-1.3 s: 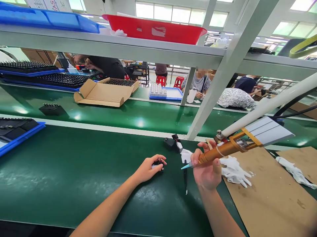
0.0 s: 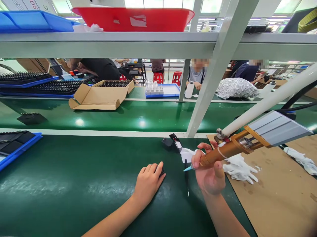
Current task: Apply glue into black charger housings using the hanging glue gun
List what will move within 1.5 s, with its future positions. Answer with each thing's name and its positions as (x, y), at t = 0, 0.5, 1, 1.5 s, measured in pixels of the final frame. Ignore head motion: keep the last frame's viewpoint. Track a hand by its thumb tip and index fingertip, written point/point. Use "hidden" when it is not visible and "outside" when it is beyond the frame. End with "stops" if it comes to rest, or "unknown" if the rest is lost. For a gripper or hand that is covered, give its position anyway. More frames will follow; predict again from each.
black charger housing: (160, 172) (159, 171) (157, 172) (152, 176)
left hand: (163, 173)/(164, 164) (162, 173)/(164, 167) (158, 165)/(160, 160) (150, 165)/(159, 160)

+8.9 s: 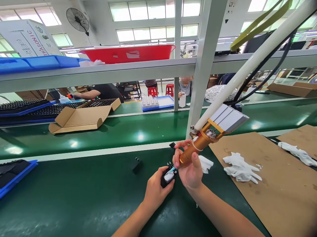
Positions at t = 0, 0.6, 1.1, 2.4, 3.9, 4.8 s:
orange hanging glue gun: (201, 143) (200, 148) (206, 143) (223, 138) stops
left hand: (171, 180)/(169, 169) (174, 184)/(171, 174) (160, 182)/(171, 172) (166, 181)/(168, 166) (168, 183)/(167, 165) (166, 181)/(171, 171)
right hand: (194, 152)/(186, 144) (193, 159)/(183, 151) (197, 152)/(195, 141) (207, 149)/(213, 138) stops

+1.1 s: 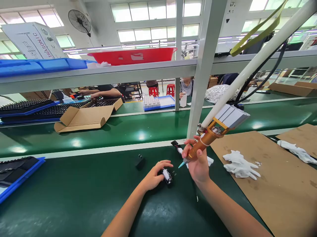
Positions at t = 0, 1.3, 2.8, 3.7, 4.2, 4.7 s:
orange hanging glue gun: (206, 139) (222, 135) stops
black charger housing: (167, 176) (169, 169) (169, 170) (166, 172) (165, 173) (166, 175)
left hand: (162, 177)/(172, 168) (167, 176)/(169, 163) (170, 178)/(169, 161) (168, 176)/(173, 167) (168, 174)/(174, 162) (171, 177)/(173, 173)
right hand: (197, 148)/(196, 138) (207, 146)/(213, 135) stops

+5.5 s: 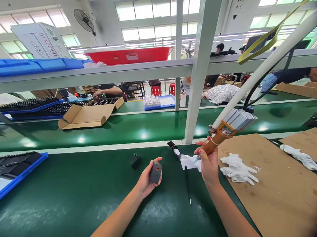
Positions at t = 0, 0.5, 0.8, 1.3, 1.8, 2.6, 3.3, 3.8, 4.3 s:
orange hanging glue gun: (217, 138) (218, 137) (216, 137) (215, 138) (214, 140) (196, 135) (200, 132) (199, 134) (196, 139)
black charger housing: (156, 172) (148, 167) (145, 165) (139, 161) stops
black charger housing: (176, 151) (176, 151) (176, 151) (176, 151) (169, 168) (167, 173) (170, 173) (163, 171) (163, 169)
left hand: (153, 160)/(162, 159) (149, 159)/(146, 157) (144, 157)/(141, 151) (180, 155)/(166, 138) (162, 175)/(177, 163) (161, 179)/(167, 158) (170, 180)/(182, 173) (166, 178)/(165, 163) (167, 174)/(163, 168)
right hand: (201, 148)/(208, 137) (201, 148)/(207, 138) (200, 149)/(205, 140) (202, 149)/(204, 143) (201, 150)/(204, 144) (185, 143)/(182, 134) (188, 138)/(188, 130) (187, 140)/(185, 133) (188, 146)/(182, 138)

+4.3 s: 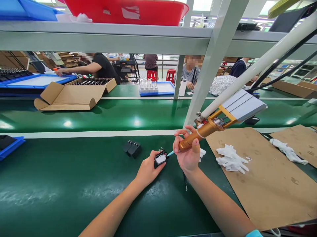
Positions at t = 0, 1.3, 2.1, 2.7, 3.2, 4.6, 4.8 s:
black charger housing: (160, 159) (165, 164) (158, 161) (160, 156) (162, 161) (140, 151) (136, 149)
left hand: (164, 163)/(161, 157) (169, 168)/(165, 160) (162, 165)/(161, 156) (162, 156)/(166, 151) (165, 163)/(170, 154) (151, 152)/(151, 142) (143, 150)/(143, 138)
right hand: (195, 138)/(187, 129) (195, 146)/(184, 135) (195, 138)/(189, 127) (194, 132)/(193, 123) stops

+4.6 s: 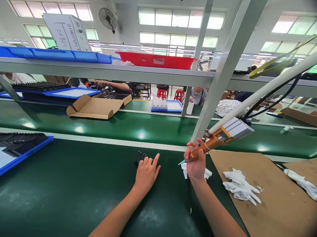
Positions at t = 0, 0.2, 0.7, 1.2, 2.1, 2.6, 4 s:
orange hanging glue gun: (211, 144) (211, 144) (209, 142) (213, 140) (216, 145) (220, 158) (227, 179)
black charger housing: (148, 162) (145, 159) (138, 153) stops
black charger housing: hidden hidden hidden (185, 138) (166, 175) (167, 184) (163, 207)
left hand: (158, 165)/(159, 155) (151, 162)/(152, 150) (141, 151)/(131, 140) (186, 141)/(178, 131) (165, 182)/(174, 160) (170, 193)/(174, 176) (168, 212)/(165, 199)
right hand: (200, 148)/(198, 140) (200, 148)/(198, 140) (200, 147)/(199, 140) (205, 144)/(203, 143) (205, 150)/(204, 150) (206, 165)/(204, 160) (214, 192)/(200, 170)

